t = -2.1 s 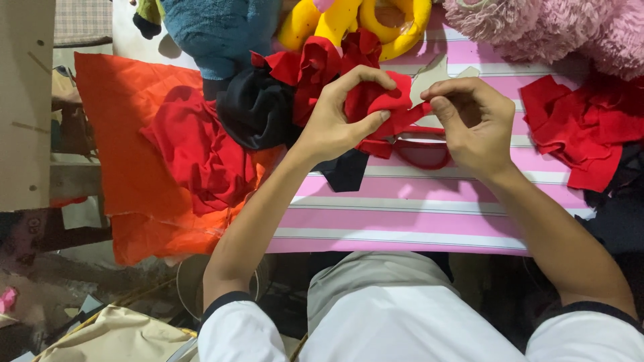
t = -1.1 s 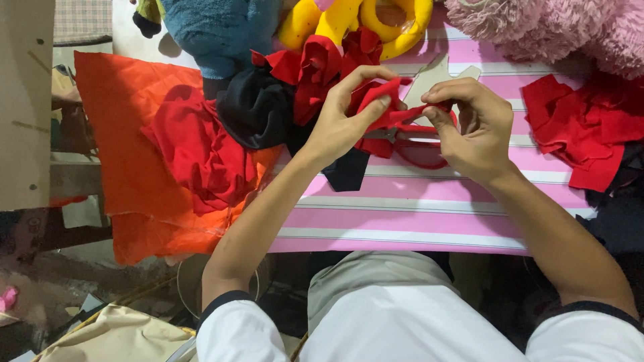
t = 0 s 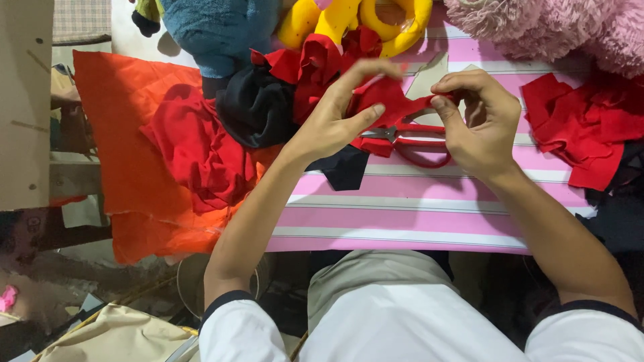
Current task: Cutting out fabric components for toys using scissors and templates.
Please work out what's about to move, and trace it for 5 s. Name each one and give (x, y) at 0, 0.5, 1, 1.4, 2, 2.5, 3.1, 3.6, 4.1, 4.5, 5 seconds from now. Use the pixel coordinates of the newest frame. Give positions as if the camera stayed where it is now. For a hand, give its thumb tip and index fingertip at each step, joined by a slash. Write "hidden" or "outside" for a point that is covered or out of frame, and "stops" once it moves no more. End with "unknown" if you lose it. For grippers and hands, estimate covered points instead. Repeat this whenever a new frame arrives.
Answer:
red-handled scissors: (411, 136) (411, 136) (401, 134) (401, 134) (418, 145) (414, 156) (411, 147) (413, 140) (412, 138) (413, 138) (431, 123)
small red fabric cutout: (388, 102) (385, 105) (358, 80) (353, 73) (334, 63) (342, 69) (356, 80) (363, 78) (363, 80) (364, 81) (349, 74)
left hand: (384, 105)/(400, 77) (392, 113)/(406, 84) (356, 74)/(362, 47) (368, 87)/(356, 37) (347, 85)/(327, 17) (344, 91)/(333, 17) (359, 102)/(352, 30) (367, 99)/(362, 29) (369, 100)/(363, 30) (369, 98)/(365, 30) (357, 92)/(348, 22)
right hand: (432, 94)/(440, 87) (431, 95)/(435, 91) (420, 163)/(415, 127) (429, 154)/(418, 130) (409, 175)/(398, 143) (415, 178)/(401, 163) (412, 163)/(384, 146) (413, 156)/(381, 140) (413, 152)/(397, 155) (409, 148)/(398, 155) (422, 130)/(405, 114)

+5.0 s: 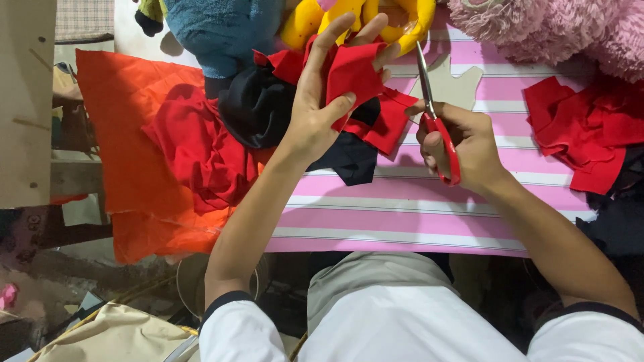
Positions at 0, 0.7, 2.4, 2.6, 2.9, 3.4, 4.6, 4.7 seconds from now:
red-handled scissors: (435, 125) (424, 115) (424, 125) (424, 125) (424, 125) (443, 120) (473, 139) (473, 139)
small red fabric cutout: (353, 74) (371, 87) hidden hidden hidden hidden hidden hidden
bunch of red fabric scraps: (290, 64) (290, 64) (344, 64) (348, 64) (329, 65) (327, 60) (321, 63) (319, 65)
left hand: (361, 93)/(352, 23) (360, 78)/(367, 39) (335, 78)/(323, 46) (338, 90)/(337, 56) (363, 120)/(388, 89) (354, 101)/(370, 90) (377, 90)/(391, 65) (371, 94)/(379, 59)
right hand: (425, 131)/(408, 115) (430, 142)/(417, 97) unknown

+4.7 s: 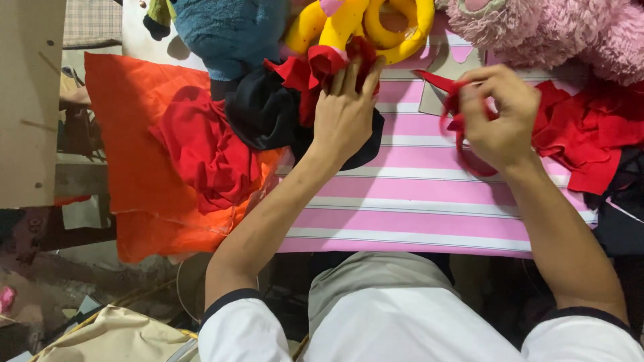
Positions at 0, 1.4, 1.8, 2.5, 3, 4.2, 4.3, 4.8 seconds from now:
bunch of red fabric scraps: (320, 68) (432, 108) (422, 126) (437, 110) (452, 103) (431, 125) (433, 130) (461, 130)
black fabric piece: (278, 113) (278, 113) (278, 113) (278, 113) (278, 113) (278, 113) (296, 110) (310, 123)
left hand: (370, 97)/(378, 64) (398, 123)/(414, 70) (341, 90)/(347, 54) (407, 121)/(415, 105) (374, 108)/(395, 87) (402, 113)/(412, 122) (406, 113)/(413, 122) (387, 126)/(406, 104)
right hand: (472, 82)/(467, 106) (439, 105)/(436, 101) (460, 93)/(443, 88) (449, 119)/(438, 95) (454, 87)/(469, 82) (429, 127)/(407, 95) (425, 129)/(404, 100) (463, 118)/(453, 110)

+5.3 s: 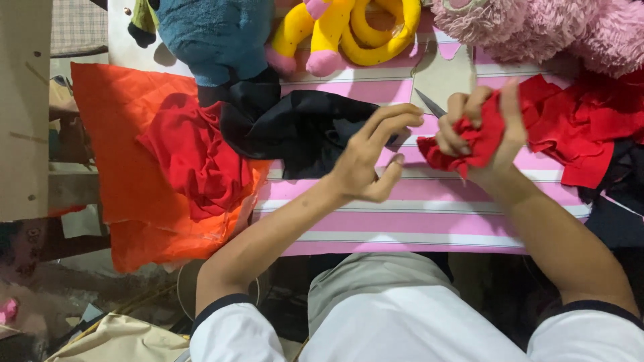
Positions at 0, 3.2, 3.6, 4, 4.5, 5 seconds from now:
large crumpled red fabric: (195, 154) (195, 154) (195, 154) (195, 154) (195, 154) (213, 153)
left hand: (403, 153)/(420, 116) (404, 140)/(431, 134) (412, 162)/(437, 154) (414, 176)/(434, 171) (247, 83)/(252, 72) (196, 135)/(189, 102)

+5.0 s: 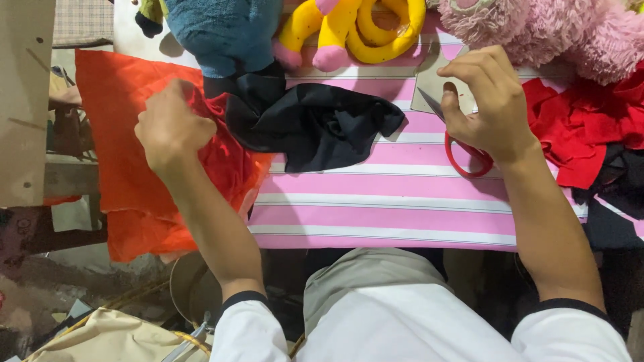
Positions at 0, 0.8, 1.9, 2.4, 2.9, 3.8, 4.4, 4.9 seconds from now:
black fabric piece: (314, 123) (314, 123) (362, 124) (443, 107) (394, 94) (411, 129) (386, 116) (371, 109)
large crumpled red fabric: (215, 146) (211, 134) (202, 127) stops
left hand: (199, 127)/(193, 94) (183, 90)/(176, 86) (337, 104)/(332, 102) (301, 99)/(298, 91) (274, 88)/(271, 32) (271, 73)/(286, 45) (344, 97)/(358, 98) (398, 163)/(413, 111)
right hand: (454, 82)/(443, 75) (442, 91)/(434, 87) (486, 93)/(480, 77) (590, 67)/(595, 49) (494, 73)/(535, 10) (531, 50)/outside (463, 89)/(454, 76) (472, 92)/(457, 55)

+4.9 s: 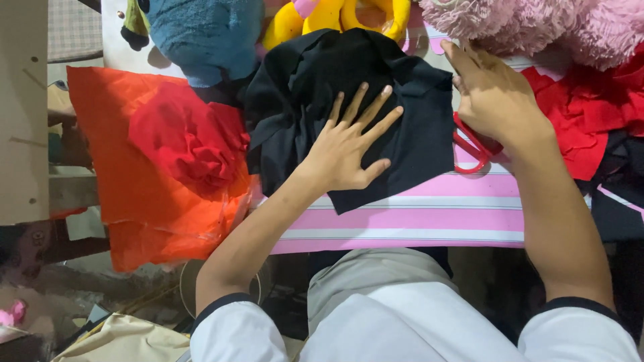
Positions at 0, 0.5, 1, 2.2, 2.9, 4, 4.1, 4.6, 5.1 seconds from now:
red-handled scissors: (467, 143) (467, 143) (467, 143) (467, 143) (455, 159) (492, 104) stops
black fabric piece: (350, 116) (350, 116) (350, 116) (350, 116) (350, 116) (321, 111) (318, 111) (322, 107) (329, 111)
vest-shaped card template: (443, 62) (443, 62) (445, 94) (385, 136) (361, 125) (374, 130) (377, 138) (397, 157) (416, 179)
left hand: (390, 160)/(401, 106) (390, 159)/(398, 112) (387, 159)/(394, 113) (404, 173)/(402, 107) (359, 125)/(350, 130) (364, 123)/(370, 125) (344, 119)/(364, 125) (349, 117)/(362, 113) (373, 132)/(389, 111)
right hand: (463, 83)/(445, 46) (467, 100)/(447, 41) (454, 117)/(456, 58) (399, 151)/(409, 148) (437, 138)/(455, 114) (398, 125)/(409, 128) (408, 122)/(413, 139) (413, 143)/(416, 152) (423, 167)/(447, 181)

